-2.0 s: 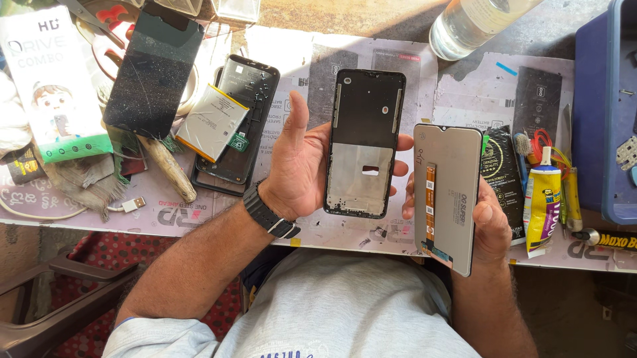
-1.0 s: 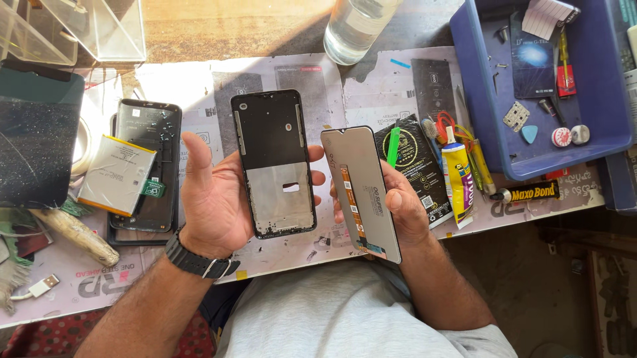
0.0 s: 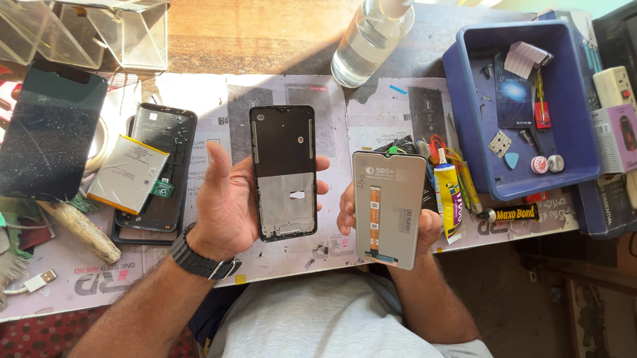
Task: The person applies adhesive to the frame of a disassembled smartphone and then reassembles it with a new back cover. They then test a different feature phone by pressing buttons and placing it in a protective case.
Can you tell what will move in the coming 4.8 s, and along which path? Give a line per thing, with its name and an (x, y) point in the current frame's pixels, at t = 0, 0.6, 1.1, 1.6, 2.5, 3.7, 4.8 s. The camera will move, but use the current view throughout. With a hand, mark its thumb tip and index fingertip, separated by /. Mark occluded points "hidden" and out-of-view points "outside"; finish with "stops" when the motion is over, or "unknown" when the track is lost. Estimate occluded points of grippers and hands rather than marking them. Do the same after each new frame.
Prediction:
replacement smartphone display panel: (388, 209) (394, 209) (391, 205) (389, 206) (432, 190) (428, 182) (420, 189)
left hand: (205, 145)/(307, 148) (216, 143)/(314, 147) (215, 148)/(312, 149) (221, 153)/(317, 154) (220, 154)/(320, 159) (206, 145)/(314, 142) (212, 150)/(315, 147)
right hand: (430, 217)/(364, 180) (430, 213)/(370, 175) (431, 210)/(368, 175) (428, 213)/(364, 178) (467, 182)/(409, 188) (463, 176)/(405, 181) (463, 186)/(393, 185)

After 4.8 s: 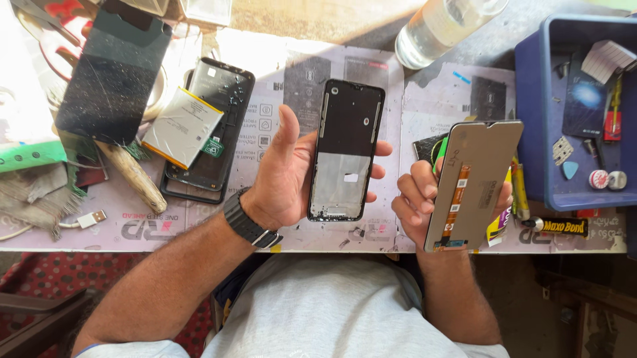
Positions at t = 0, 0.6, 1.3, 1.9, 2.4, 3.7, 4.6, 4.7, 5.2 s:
black and silver smartphone frame: (346, 151) (326, 150) (320, 146) (329, 151) (344, 160) (335, 173) stops
replacement smartphone display panel: (472, 185) (439, 178) (396, 177) (383, 170) (386, 170) (360, 174) (363, 179) stops
left hand: (277, 108)/(372, 125) (254, 125)/(346, 114) (266, 142)/(339, 123) (302, 142)/(345, 124) (351, 179)/(363, 131) (345, 219)/(361, 133) (350, 224)/(372, 143) (351, 226)/(372, 142) (348, 224)/(370, 129)
right hand: (517, 190)/(446, 176) (480, 198)/(428, 147) (395, 203)/(408, 151) (385, 190)/(397, 138) (377, 195)/(394, 135) (356, 209)/(378, 142) (353, 216)/(376, 149) stops

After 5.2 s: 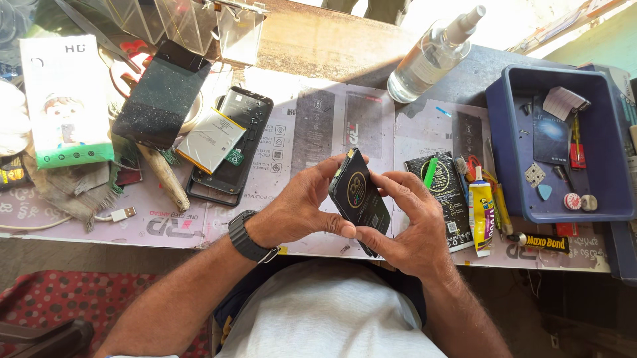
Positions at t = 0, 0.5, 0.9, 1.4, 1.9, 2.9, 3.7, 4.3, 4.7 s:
left hand: (350, 238)/(365, 161) (348, 236)/(363, 162) (348, 239)/(362, 163) (349, 239)/(364, 164) (345, 233)/(363, 163) (334, 226)/(355, 154) (334, 191)/(339, 157) (330, 182)/(334, 167) (333, 178)/(338, 167)
right hand: (352, 232)/(371, 175) (348, 234)/(367, 176) (348, 233)/(368, 177) (348, 234)/(368, 179) (348, 238)/(370, 174) (402, 208)/(378, 199) (379, 208)/(367, 195) (372, 212)/(362, 201) (368, 213)/(360, 202)

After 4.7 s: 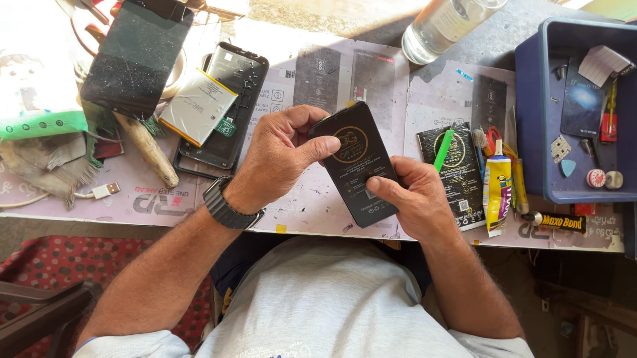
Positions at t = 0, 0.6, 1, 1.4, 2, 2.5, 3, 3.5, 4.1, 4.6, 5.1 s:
replacement smartphone display panel: (358, 164) (363, 171) (357, 169) (348, 186) (349, 186) (351, 186) (353, 183) (357, 188) stops
black Jio feature phone: hidden hidden hidden hidden outside (463, 86) (436, 123) (427, 120) (389, 111) (367, 115) (369, 114)
left hand: (336, 145)/(341, 131) (343, 150)/(347, 135) (338, 148)/(343, 140) (340, 148)/(343, 139) (345, 144)/(342, 134) (344, 147)/(342, 134) (343, 150)/(338, 132) (348, 159)/(336, 135) (377, 126)/(385, 98) (354, 105)/(362, 84) (353, 114)/(363, 87)
right hand: (373, 184)/(365, 171) (377, 179)/(367, 168) (374, 184)/(376, 158) (401, 81)/(420, 55) outside (493, 101)/(443, 113) (468, 137)/(428, 134) (458, 130)/(415, 131) (373, 151)/(433, 89) (382, 144)/(380, 104) (387, 146)/(381, 110)

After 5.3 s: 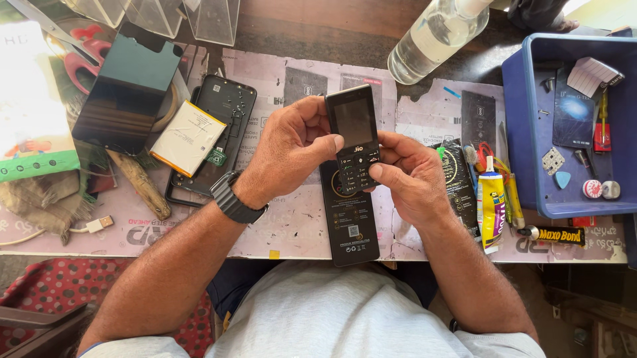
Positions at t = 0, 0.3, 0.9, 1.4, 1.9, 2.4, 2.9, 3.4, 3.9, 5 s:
black Jio feature phone: (354, 138) (353, 138) (354, 138) (354, 136) (326, 104) (338, 118) stops
left hand: (336, 141)/(345, 114) (336, 141)/(344, 115) (335, 140)/(342, 113) (333, 137)/(342, 113) (309, 104)/(314, 85) (318, 117)/(324, 97) (324, 127)/(327, 97) (322, 131)/(323, 88) stops
right hand: (375, 169)/(366, 134) (376, 166)/(366, 135) (380, 164)/(367, 134) (382, 161)/(367, 136) (401, 150)/(388, 141) (378, 142)/(354, 130) (354, 136)/(342, 128) (354, 135)/(341, 128) (354, 129)/(341, 123) (362, 135)/(349, 125)

